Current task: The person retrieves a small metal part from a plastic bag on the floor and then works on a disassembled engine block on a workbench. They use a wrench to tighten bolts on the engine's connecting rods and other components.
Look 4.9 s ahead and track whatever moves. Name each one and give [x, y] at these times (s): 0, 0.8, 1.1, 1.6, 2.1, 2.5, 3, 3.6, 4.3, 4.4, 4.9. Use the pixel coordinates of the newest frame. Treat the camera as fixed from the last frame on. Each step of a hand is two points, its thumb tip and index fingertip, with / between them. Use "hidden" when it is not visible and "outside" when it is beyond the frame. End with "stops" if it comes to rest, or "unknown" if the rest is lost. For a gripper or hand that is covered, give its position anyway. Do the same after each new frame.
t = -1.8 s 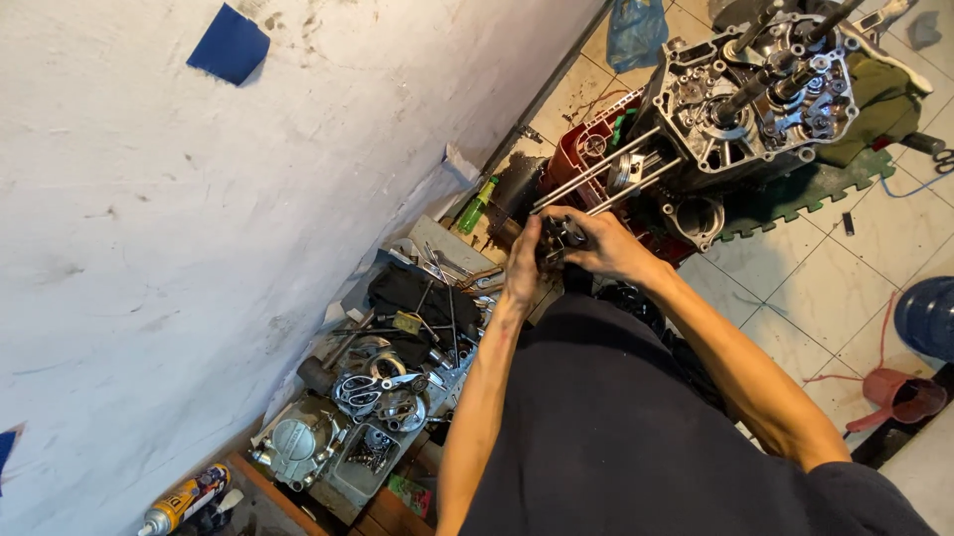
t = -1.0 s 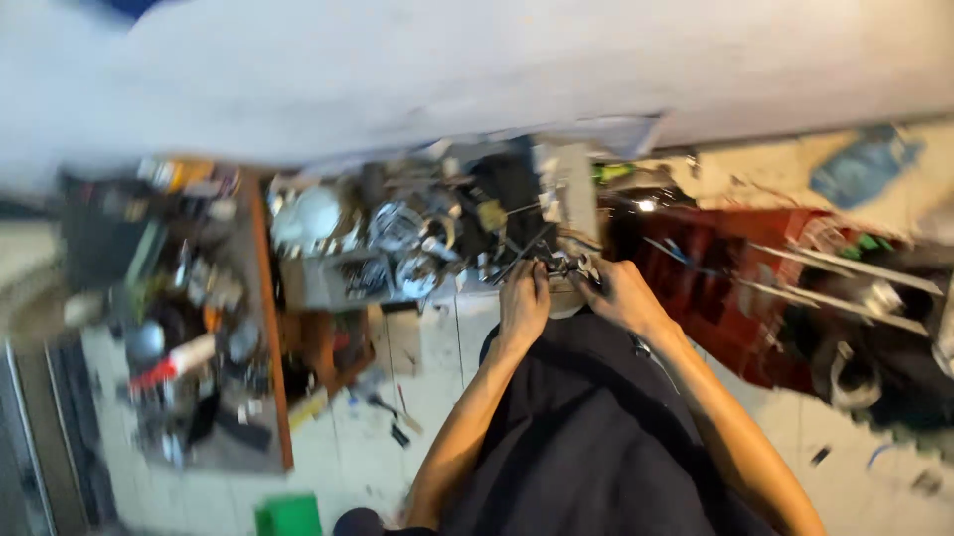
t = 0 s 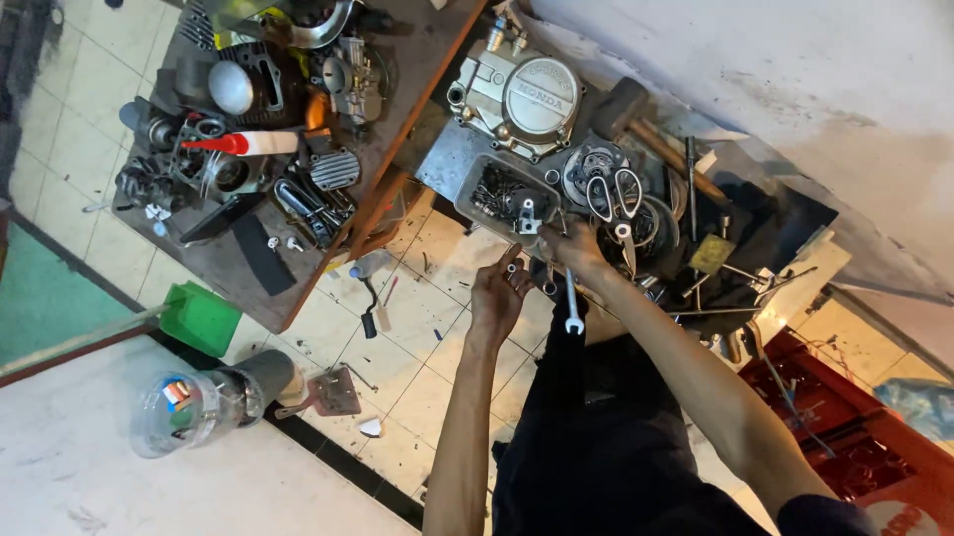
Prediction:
steel wrench and ratchet bunch: [571, 290] [653, 329] [674, 363] [658, 343] [650, 345] [652, 328] [668, 328] [657, 341] outside outside outside
small metal bracket part: [526, 219] [636, 269] [672, 263] stops
left hand: [498, 265]/[521, 246] [569, 243]/[556, 220] [581, 272]/[574, 269] [617, 309]/[609, 302] [602, 296]/[597, 291] [614, 302]/[606, 291] [634, 284]/[629, 284] [698, 340]/[696, 355] outside outside outside
right hand: [540, 230]/[547, 230] [651, 261]/[644, 277] [667, 303]/[655, 312] [670, 290]/[657, 299] [640, 329]/[630, 334] [632, 330]/[637, 348] [654, 331]/[657, 350] [629, 353]/[623, 351] outside outside outside

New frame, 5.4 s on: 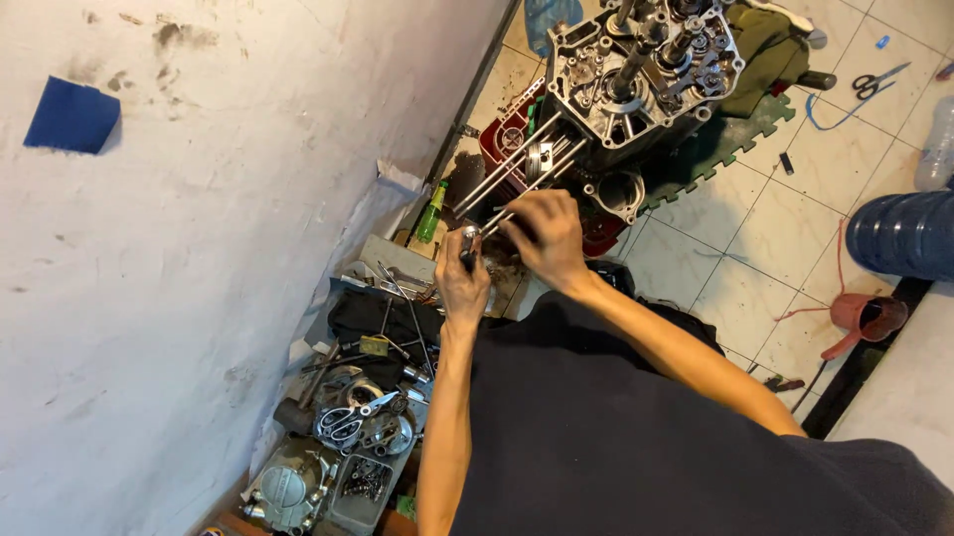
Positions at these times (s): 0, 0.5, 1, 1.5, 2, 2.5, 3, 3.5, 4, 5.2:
steel wrench and ratchet bunch: [468, 249] [456, 256] [457, 248] [442, 253] [459, 268] [441, 254] [457, 264] [453, 264] stops
long threaded cylinder stud: [537, 185] [528, 188] [534, 190] [538, 189] [541, 196] [533, 194] [539, 193] [533, 196] [533, 197] [525, 200]
left hand: [476, 240]/[472, 232] [469, 238]/[473, 242] [467, 237]/[477, 260] [460, 238]/[473, 254] [470, 246]/[467, 251] [458, 241]/[474, 268] [472, 248]/[471, 250] [466, 247]/[469, 256] [460, 246]/[473, 261] [461, 250]/[461, 249]
right hand: [504, 223]/[512, 207] [495, 236]/[472, 226] [492, 234]/[483, 232] [493, 250]/[473, 227] [500, 247]/[489, 240] [492, 245]/[472, 234] [494, 246]/[479, 231] [495, 250]/[477, 237] [504, 245]/[478, 230] [501, 237]/[479, 227]

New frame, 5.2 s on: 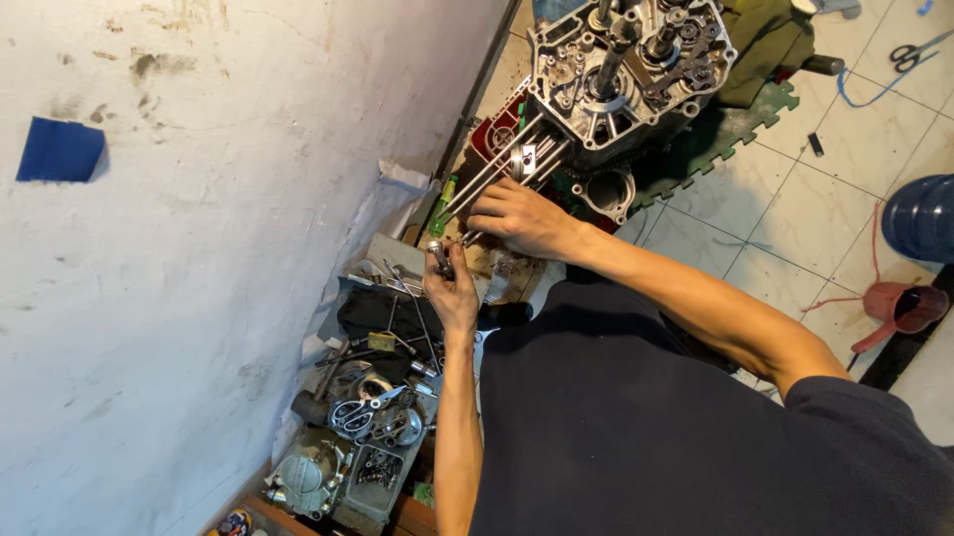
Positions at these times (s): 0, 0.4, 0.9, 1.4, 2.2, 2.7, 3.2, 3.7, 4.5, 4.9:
right hand: [495, 230]/[471, 222] [492, 234]/[468, 223] [499, 220]/[485, 213] [482, 231]/[463, 226] [492, 235]/[467, 224] [484, 245]/[468, 235] [484, 254]/[461, 233] [484, 240]/[461, 231] [480, 242]/[462, 232] [481, 248]/[454, 232]

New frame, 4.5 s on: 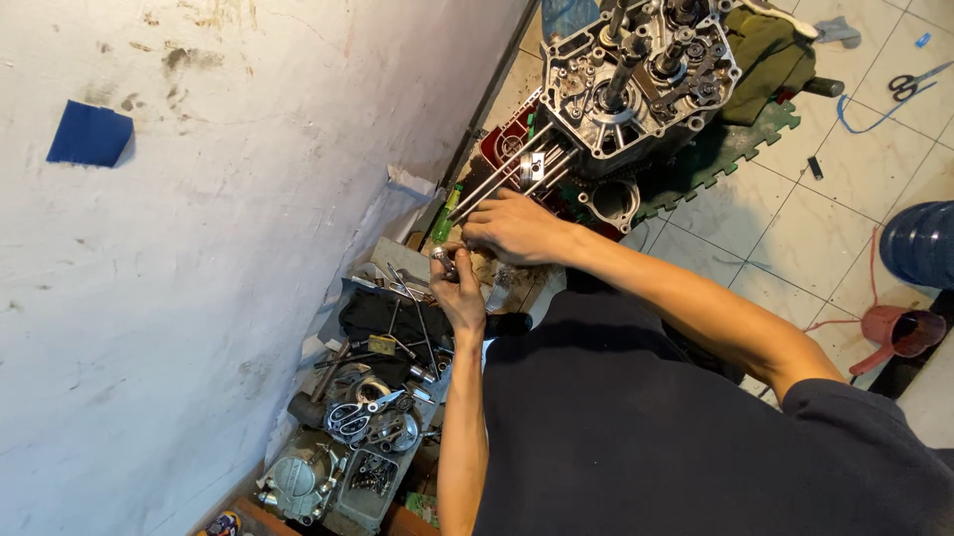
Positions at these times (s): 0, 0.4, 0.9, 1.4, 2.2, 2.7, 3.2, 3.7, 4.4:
steel wrench and ratchet bunch: [447, 266] [436, 264] [439, 264] [420, 283] [476, 357] [480, 347] [487, 348] [516, 374] [498, 386]
long threaded cylinder stud: [523, 197] [517, 196] [517, 193] [507, 215] [518, 320] [513, 343] [523, 310] [508, 306] [514, 319]
left hand: [461, 251]/[465, 254] [449, 247]/[456, 242] [452, 247]/[462, 252] [431, 260]/[445, 275] [491, 326]/[506, 313] [495, 326]/[527, 324] [533, 322]/[542, 313] [519, 323]/[505, 302] [529, 337]/[547, 333]
right hand: [484, 242]/[467, 231] [484, 248]/[459, 231] [489, 240]/[464, 231] [487, 251]/[466, 231] [528, 270]/[514, 252] [519, 273]/[483, 262] [526, 260]/[510, 258] [557, 157]/[552, 153] [509, 275]/[504, 275]

